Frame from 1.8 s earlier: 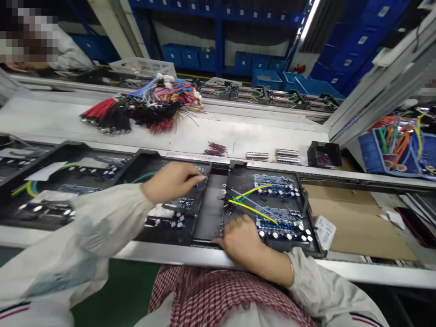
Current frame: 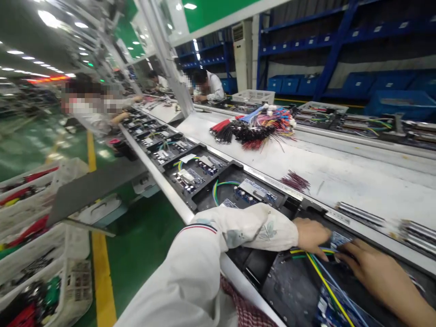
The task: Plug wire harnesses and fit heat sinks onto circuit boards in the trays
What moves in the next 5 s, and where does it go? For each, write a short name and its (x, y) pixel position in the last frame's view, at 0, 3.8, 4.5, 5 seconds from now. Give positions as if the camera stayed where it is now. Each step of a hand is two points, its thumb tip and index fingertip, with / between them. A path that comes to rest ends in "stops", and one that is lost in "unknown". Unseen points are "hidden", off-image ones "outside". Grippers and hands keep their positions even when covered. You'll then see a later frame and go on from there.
silver heat sink with transistors: hidden hidden (401, 249) (360, 247)

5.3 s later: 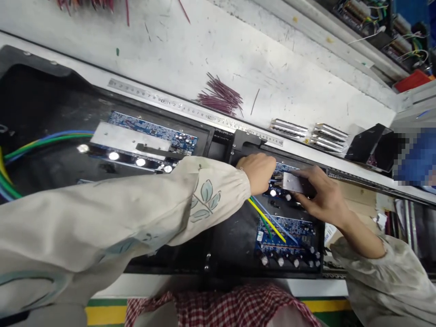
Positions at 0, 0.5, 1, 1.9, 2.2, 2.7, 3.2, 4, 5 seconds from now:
yellow, green and blue wire harness: (266, 219) (267, 218) (267, 218) (270, 221) (270, 223) (272, 222) (271, 224) (270, 224) (274, 226)
left hand: (262, 181)/(269, 174) (262, 181)/(270, 173) (262, 180)/(270, 173) (263, 178)/(285, 177) (260, 177)/(281, 175) (261, 177)/(281, 176) (261, 177)/(282, 177) stops
right hand: (296, 191)/(291, 173) (296, 192)/(292, 174) (295, 191)/(291, 175) (336, 196)/(325, 181) (336, 193)/(323, 189) (330, 199)/(314, 198) (328, 200)/(313, 200) (314, 193)/(301, 177) (312, 193)/(300, 178)

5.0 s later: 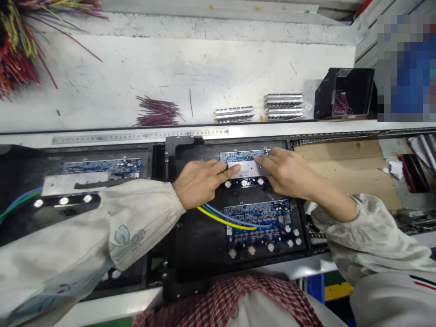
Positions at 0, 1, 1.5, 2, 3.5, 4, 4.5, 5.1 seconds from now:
silver heat sink with transistors: (249, 169) (259, 166) (257, 169) (259, 166) (256, 167) (256, 167) (256, 167) (259, 168)
yellow, green and blue wire harness: (225, 219) (242, 222) stops
left hand: (214, 176)/(238, 168) (238, 172)/(253, 173) (242, 170)/(246, 173) (253, 179)/(257, 165) (259, 174)/(259, 166) (258, 173)/(260, 165) (258, 175)/(256, 170) (252, 182)/(253, 177)
right hand: (271, 171)/(257, 159) (274, 157)/(271, 159) (277, 169)/(263, 174) (303, 152)/(283, 165) unknown

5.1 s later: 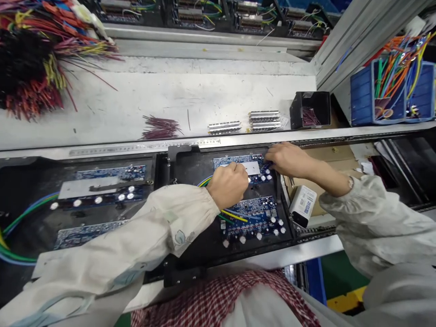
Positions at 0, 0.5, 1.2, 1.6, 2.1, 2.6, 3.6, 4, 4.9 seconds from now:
silver heat sink with transistors: (225, 128) (225, 128) (225, 128) (225, 128) (230, 127) (260, 124) (294, 224) (266, 209) (241, 231)
yellow, green and blue wire harness: (232, 215) (232, 215) (232, 215) (232, 215) (232, 215) (232, 215) (227, 217) (228, 223) (188, 210)
left hand: (240, 181)/(241, 178) (238, 180)/(240, 172) (238, 181)/(239, 172) (238, 182)/(240, 174) (225, 131)/(226, 120) (258, 129)/(255, 119) (229, 221)/(229, 214) (221, 221)/(223, 220) (215, 223)/(220, 228)
right hand: (272, 165)/(269, 163) (266, 167)/(263, 165) (265, 167)/(264, 166) (266, 167)/(261, 170) (260, 142)/(256, 138) (263, 147)/(261, 123) (291, 250)/(282, 215) (266, 228)/(262, 199) (254, 232)/(242, 225)

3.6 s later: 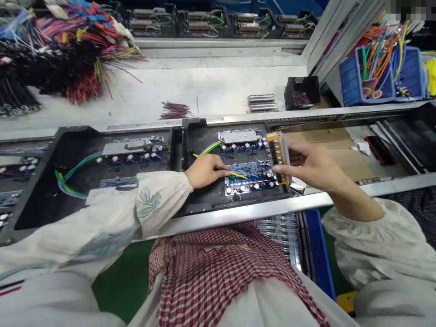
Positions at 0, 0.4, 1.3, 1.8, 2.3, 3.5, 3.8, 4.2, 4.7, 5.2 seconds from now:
silver heat sink with transistors: (279, 158) (259, 157) (239, 177) (236, 175) (236, 174) (247, 174) stops
yellow, green and blue wire harness: (228, 172) (229, 177) (196, 167) (195, 167) (195, 166) (201, 168) stops
left hand: (230, 173)/(230, 171) (223, 173)/(225, 175) (218, 172)/(223, 179) (217, 168)/(224, 177) (217, 168)/(223, 177) (220, 180)/(236, 173) (221, 181)/(237, 173) (221, 182)/(238, 174) (236, 181)/(242, 175) (245, 184)/(248, 180)
right hand: (274, 170)/(270, 154) (258, 168)/(255, 149) (249, 174)/(240, 171) (250, 176)/(239, 175) (250, 173)/(239, 175) (267, 172)/(257, 168) (266, 175)/(257, 171) (263, 177)/(258, 173) (263, 178)/(262, 180) (266, 169)/(267, 172)

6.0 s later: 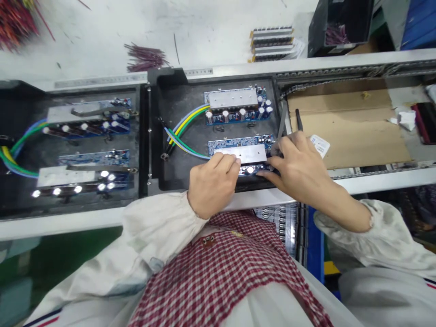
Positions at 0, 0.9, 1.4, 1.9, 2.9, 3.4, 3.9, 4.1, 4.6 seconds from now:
left hand: (234, 167)/(238, 163) (225, 167)/(237, 167) (224, 162)/(216, 156) (225, 160)/(217, 154) (242, 163)/(243, 169) (243, 161)/(246, 162) (245, 160)/(246, 162) (243, 158)/(246, 164) (245, 163)/(243, 164)
right hand: (260, 171)/(269, 164) (260, 166)/(253, 151) (258, 159)/(241, 148) (259, 160)/(242, 148) (280, 156)/(272, 165) (261, 139)/(265, 145) (277, 136)/(266, 150) (272, 145)/(262, 154) (272, 144)/(264, 151)

